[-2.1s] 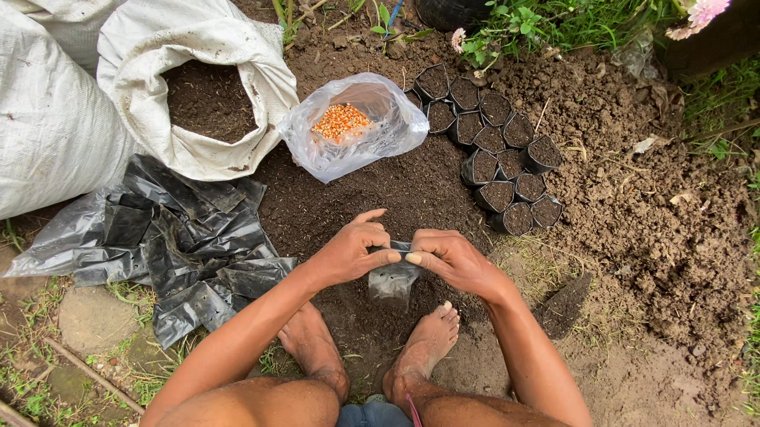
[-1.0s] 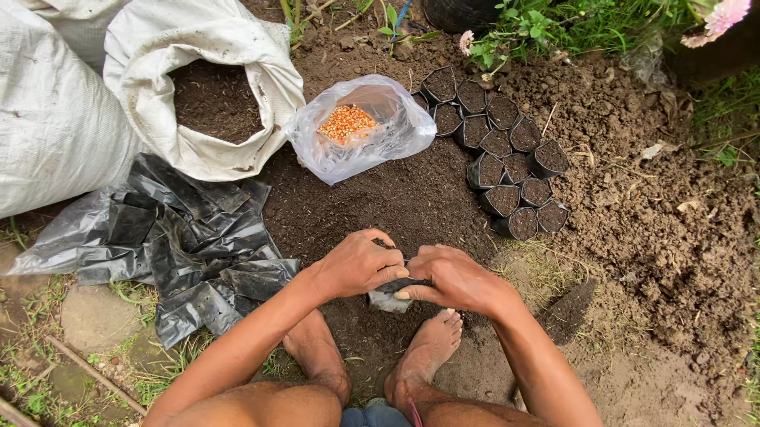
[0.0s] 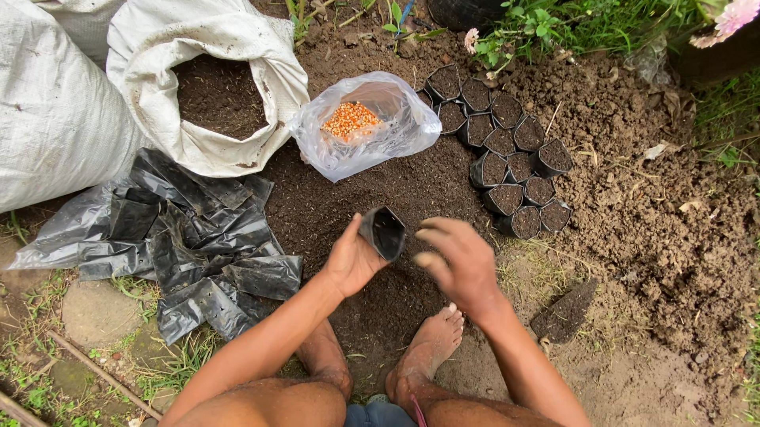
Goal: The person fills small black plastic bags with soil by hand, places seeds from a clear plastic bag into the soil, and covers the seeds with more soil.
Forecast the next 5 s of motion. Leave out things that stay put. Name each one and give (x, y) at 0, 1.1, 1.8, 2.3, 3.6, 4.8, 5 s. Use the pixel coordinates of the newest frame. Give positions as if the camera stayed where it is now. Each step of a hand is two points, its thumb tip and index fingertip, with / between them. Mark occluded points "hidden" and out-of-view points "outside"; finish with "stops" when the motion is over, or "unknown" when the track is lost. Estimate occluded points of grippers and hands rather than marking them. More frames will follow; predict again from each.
small black plastic planting bag: (382, 234) (356, 227) (364, 220) (363, 224) stops
left hand: (357, 215)/(383, 215) (333, 213)/(355, 213) (346, 208)/(365, 209) (342, 209)/(361, 211) (343, 215)/(365, 218) stops
right hand: (414, 261)/(415, 235) (369, 236)/(381, 204) (378, 243)/(384, 225) (393, 254)/(398, 232) (428, 227)/(422, 216) (417, 214)/(415, 204) (413, 217)/(408, 202)

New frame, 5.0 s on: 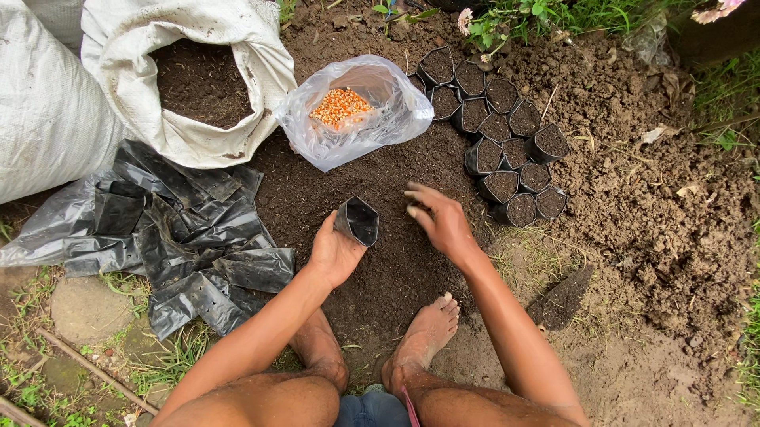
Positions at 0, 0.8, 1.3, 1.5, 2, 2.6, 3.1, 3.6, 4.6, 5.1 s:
small black plastic planting bag: (357, 222) (354, 224) (363, 226) (362, 228) (364, 225) (365, 224) (370, 225) (387, 218) stops
left hand: (335, 212)/(356, 211) (333, 218)/(352, 215) (341, 216)/(362, 214) (341, 216)/(363, 214) (343, 214)/(365, 213) (344, 217)/(363, 215) (350, 215)/(371, 214) (363, 210)/(386, 207) (369, 210)/(394, 208) (370, 210)/(395, 209)
right hand: (409, 210)/(403, 194) (376, 221)/(371, 193) (416, 210)/(413, 198) (416, 204)/(417, 198) (417, 200)/(414, 199) (400, 244)/(421, 211) (393, 231)/(396, 213) (430, 225)/(425, 209) (412, 206)/(406, 191) (409, 205)/(403, 191)

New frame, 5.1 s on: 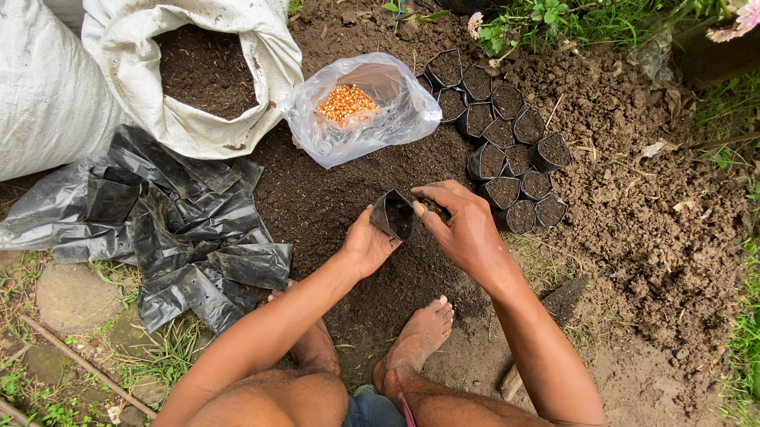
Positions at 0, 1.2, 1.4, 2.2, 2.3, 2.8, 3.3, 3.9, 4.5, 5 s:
small black plastic planting bag: (393, 216) (396, 216) (395, 212) (393, 216) (390, 215) (375, 210) (375, 213) (394, 212) (402, 213) (404, 213)
left hand: (372, 207)/(397, 207) (374, 207)/(400, 208) (376, 205)/(402, 207) (377, 204)/(399, 208) (378, 206)/(396, 208) (357, 190)/(378, 190) (353, 187)/(379, 192) (366, 189)/(391, 194) (382, 194)/(401, 194) (382, 195)/(405, 196)
right hand: (418, 203)/(412, 189) (413, 207)/(406, 197) (416, 213)/(407, 200) (404, 212)/(400, 202) (401, 217)/(394, 203) (410, 246)/(428, 220) (396, 228)/(400, 217) (452, 212)/(439, 201) (435, 215)/(434, 190) (427, 219)/(432, 193)

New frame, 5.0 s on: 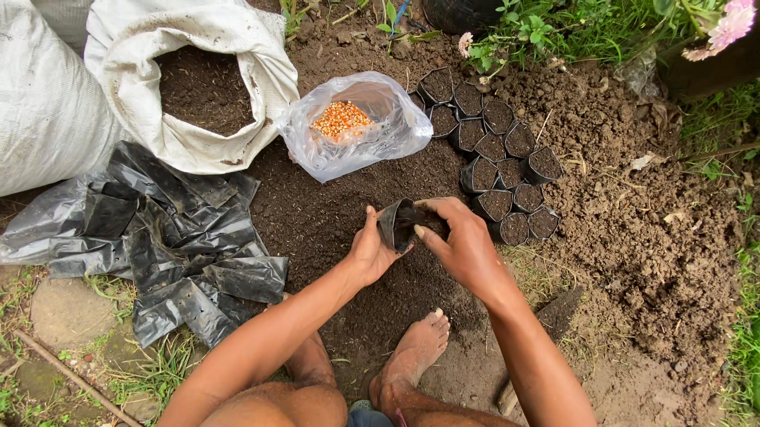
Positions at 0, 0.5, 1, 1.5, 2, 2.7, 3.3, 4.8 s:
small black plastic planting bag: (397, 225) (394, 226) (396, 220) (386, 233) (374, 238) (380, 232) (385, 228) (390, 232)
left hand: (375, 208)/(398, 209) (376, 205)/(396, 209) (373, 212)/(397, 210) (363, 215)/(389, 215) (352, 210)/(381, 221) (362, 206)/(379, 212) (368, 203)/(388, 208) (375, 208)/(400, 213)
right hand: (416, 231)/(422, 206) (405, 227)/(407, 210) (382, 255)/(400, 228) (379, 267)/(384, 246) (385, 190)/(394, 168) (445, 208)/(437, 209) (433, 214)/(432, 209) (405, 236)/(400, 215)

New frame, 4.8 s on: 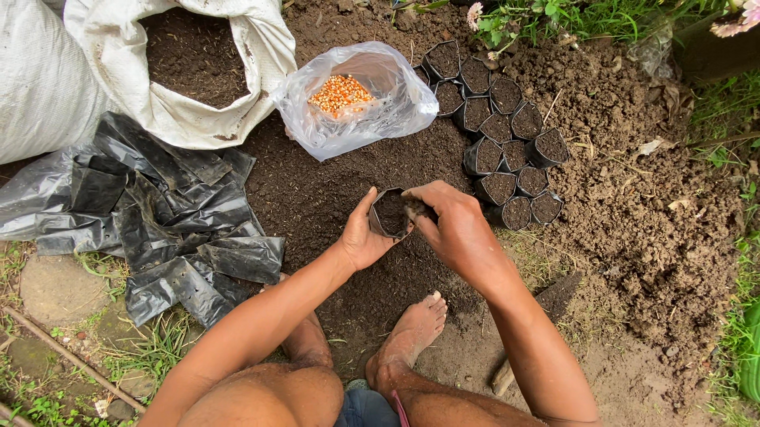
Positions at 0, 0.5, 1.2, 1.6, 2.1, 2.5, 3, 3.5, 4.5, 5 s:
small black plastic planting bag: (391, 213) (389, 215) (392, 215) (390, 216) (390, 218) (390, 220) (390, 221) (375, 206) stops
left hand: (376, 188)/(402, 195) (375, 190)/(400, 195) (378, 191)/(403, 195) (377, 194)/(401, 198) (377, 196)/(401, 201) (379, 195)/(403, 201) (376, 196)/(401, 202) (362, 180)/(389, 186) (357, 185)/(375, 190) (358, 187)/(377, 190)
right hand: (409, 219)/(404, 196) (407, 212)/(402, 196) (405, 218)/(402, 204) (399, 218)/(394, 205) (402, 221)/(398, 215) (400, 217)/(400, 220) (404, 220)/(399, 210) (430, 203)/(427, 185) (412, 204)/(415, 200) (420, 224)/(421, 222)

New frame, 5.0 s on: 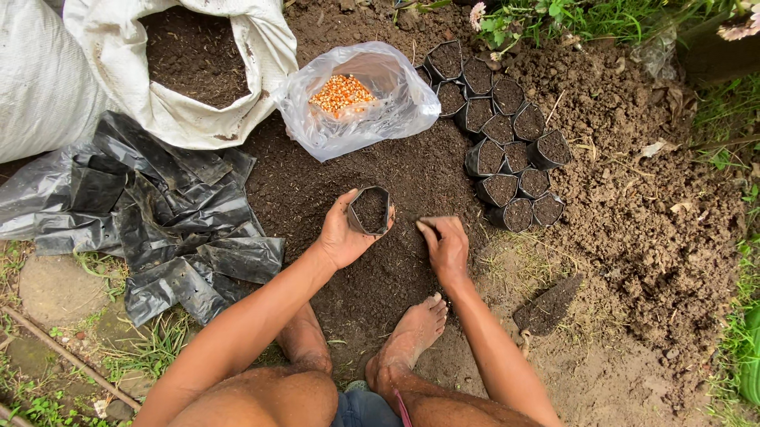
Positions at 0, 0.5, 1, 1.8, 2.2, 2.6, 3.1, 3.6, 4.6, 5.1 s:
small black plastic planting bag: (369, 211) (369, 213) (368, 212) (365, 214) (365, 214) (367, 211) (376, 212) (390, 215) stops
left hand: (358, 190)/(377, 193) (358, 194)/(376, 193) (358, 194)/(376, 193) (352, 195)/(371, 196) (355, 196)/(372, 194) (356, 192)/(374, 192) (362, 196)/(381, 195) (378, 196)/(396, 197) (378, 184)/(394, 187) (376, 189)/(396, 193)
right hand: (420, 227)/(422, 225) (406, 223)/(414, 215) (440, 218)/(431, 212) (424, 238)/(424, 235) (559, 150)/(563, 157) (388, 244)/(399, 216) (415, 223)/(417, 224) (447, 216)/(440, 198) (405, 209)/(400, 201) (407, 227)/(392, 204)

